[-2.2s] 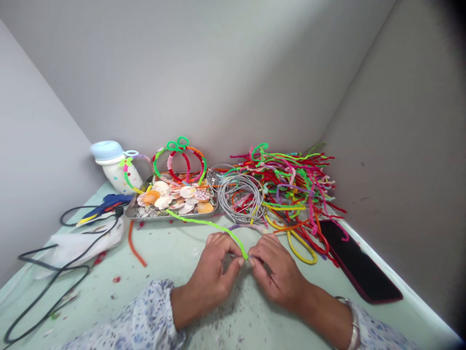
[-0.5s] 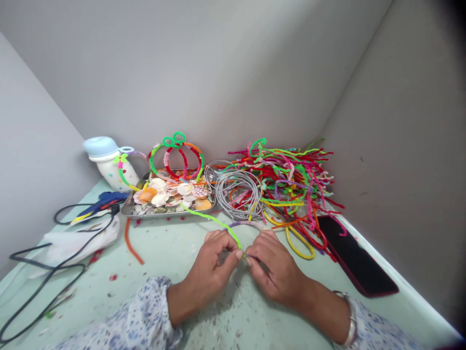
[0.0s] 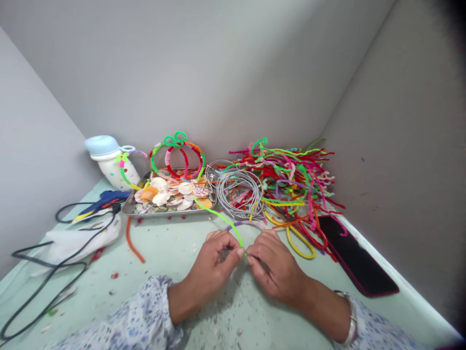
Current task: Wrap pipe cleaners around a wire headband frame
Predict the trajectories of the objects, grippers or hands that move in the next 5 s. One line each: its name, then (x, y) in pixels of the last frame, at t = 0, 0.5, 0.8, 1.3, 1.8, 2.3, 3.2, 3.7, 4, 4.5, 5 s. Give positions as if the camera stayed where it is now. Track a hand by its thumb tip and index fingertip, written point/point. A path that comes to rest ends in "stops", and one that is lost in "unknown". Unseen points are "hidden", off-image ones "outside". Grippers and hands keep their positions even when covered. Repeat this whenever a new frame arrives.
lime green pipe cleaner: (224, 217) (228, 215) (227, 214) (225, 216) (217, 220) (215, 222) stops
left hand: (242, 248)/(239, 258) (239, 250)/(246, 251) (241, 248)/(247, 249) (243, 248)/(248, 247) (242, 248)/(247, 248) (243, 248)/(245, 247) (243, 246)/(245, 252) (244, 246)/(244, 254) (243, 246)/(243, 256) (245, 247)/(243, 253) (245, 250)/(247, 254)
right hand: (252, 258)/(248, 261) (254, 252)/(250, 255) (254, 251)/(251, 256) (255, 253)/(252, 257) (255, 253)/(250, 256) (255, 252)/(251, 254) (255, 253)/(251, 254) (255, 253)/(250, 255) (255, 253)/(249, 255) (255, 253)/(247, 251) (258, 254)/(251, 255)

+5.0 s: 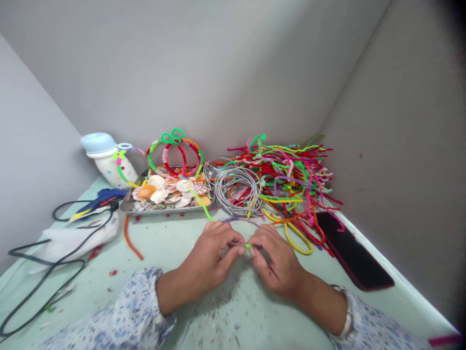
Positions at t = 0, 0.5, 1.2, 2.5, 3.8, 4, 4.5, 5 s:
lime green pipe cleaner: (210, 219) (218, 210) (198, 240) (187, 258) (174, 231) (160, 262) (169, 284) (166, 285)
silver wire headband frame: (246, 219) (245, 224) (246, 222) (245, 222) (232, 237) (234, 233) (242, 221) (244, 220)
left hand: (243, 246)/(245, 250) (230, 232)/(230, 223) (241, 249)/(245, 240) (228, 233)/(224, 227) (238, 247)/(235, 254) (240, 252)/(243, 249) (235, 238)/(237, 234) (240, 240)/(242, 240)
right hand: (255, 249)/(249, 251) (260, 240)/(255, 241) (265, 235)/(260, 233) (263, 241)/(258, 240) (246, 246)/(241, 251) (251, 242)/(246, 246) (252, 245)/(247, 247) (253, 248)/(248, 251)

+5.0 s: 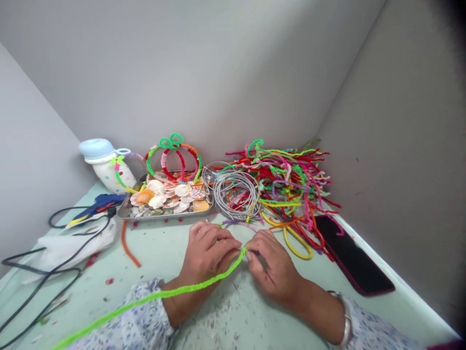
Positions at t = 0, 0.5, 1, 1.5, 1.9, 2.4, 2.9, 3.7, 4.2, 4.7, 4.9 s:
lime green pipe cleaner: (164, 294) (167, 282) (163, 287) (176, 247) (191, 223) (203, 222) (210, 222) (217, 224) (219, 222) stops
left hand: (239, 246)/(241, 246) (242, 251)/(240, 250) (243, 253)/(241, 252) (242, 253)/(240, 255) (241, 253)/(240, 255) (243, 255)/(239, 254) (242, 253)/(239, 256) (242, 252)/(236, 258) (240, 249)/(236, 258) (239, 247)/(236, 259) (235, 243)/(234, 252)

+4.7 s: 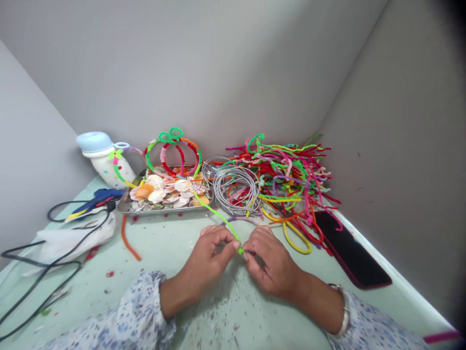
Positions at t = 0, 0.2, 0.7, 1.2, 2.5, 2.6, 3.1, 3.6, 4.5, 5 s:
lime green pipe cleaner: (220, 216) (222, 216) (223, 214) (220, 216) (213, 217) (213, 217) (213, 216) (214, 215) (223, 219) (228, 226)
silver wire headband frame: (242, 219) (243, 219) (243, 220) (244, 220) (243, 219) (243, 219) (244, 219) (244, 219) (244, 231) (247, 230)
left hand: (239, 241)/(235, 253) (235, 237)/(234, 246) (238, 245)/(247, 245) (240, 245)/(245, 245) (241, 244)/(243, 244) (240, 244)/(242, 247) (240, 243)/(242, 247) (237, 240)/(241, 238) (249, 248)/(260, 244) (247, 252)/(257, 247)
right hand: (249, 254)/(247, 259) (249, 251)/(247, 253) (251, 249)/(248, 251) (252, 248)/(247, 251) (252, 248)/(247, 251) (251, 249)/(247, 251) (252, 248)/(247, 250) (253, 244)/(249, 246) (263, 243)/(255, 241) (267, 241)/(259, 238)

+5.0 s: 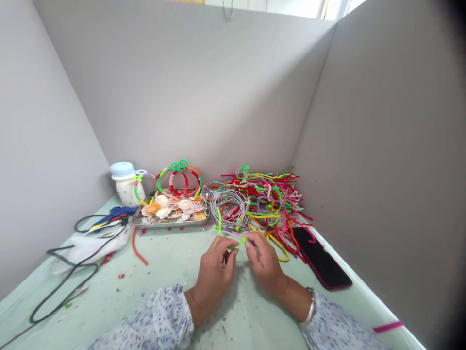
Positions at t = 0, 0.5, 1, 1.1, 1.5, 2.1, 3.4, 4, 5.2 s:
lime green pipe cleaner: (221, 231) (210, 262) (210, 259) (219, 225) (212, 298) (211, 307) (215, 224) (218, 225) (227, 230)
silver wire headband frame: (234, 234) (240, 240) (246, 236) (247, 237) (238, 243) (238, 245) (236, 241) (238, 241) (235, 233)
left hand: (234, 251)/(241, 247) (241, 280)/(258, 279) (229, 258)/(247, 255) (228, 253)/(247, 247) (235, 250)/(239, 247) (237, 254)/(241, 253) (239, 264)/(234, 268) (237, 261)/(235, 265) (232, 252)/(230, 261)
right hand: (249, 242)/(243, 241) (258, 243)/(252, 239) (261, 239)/(255, 235) (261, 239)/(255, 237) (251, 249)/(245, 249) (248, 256)/(242, 257) (246, 264)/(241, 265) (246, 262)/(241, 262) (241, 262)/(237, 261)

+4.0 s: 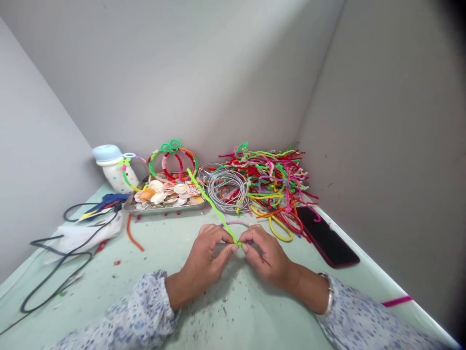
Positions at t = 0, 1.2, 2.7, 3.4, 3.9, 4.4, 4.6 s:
lime green pipe cleaner: (214, 208) (225, 213) (231, 207) (227, 205) (227, 209) (220, 212) (220, 212)
silver wire headband frame: (237, 224) (234, 216) (235, 213) (234, 215) (234, 215) (233, 210) (233, 210)
left hand: (236, 245)/(234, 249) (232, 236)/(230, 245) (227, 238)/(231, 232) (227, 233)/(235, 235) (227, 233)/(237, 234) (228, 234)/(234, 236) (229, 234)/(234, 236)

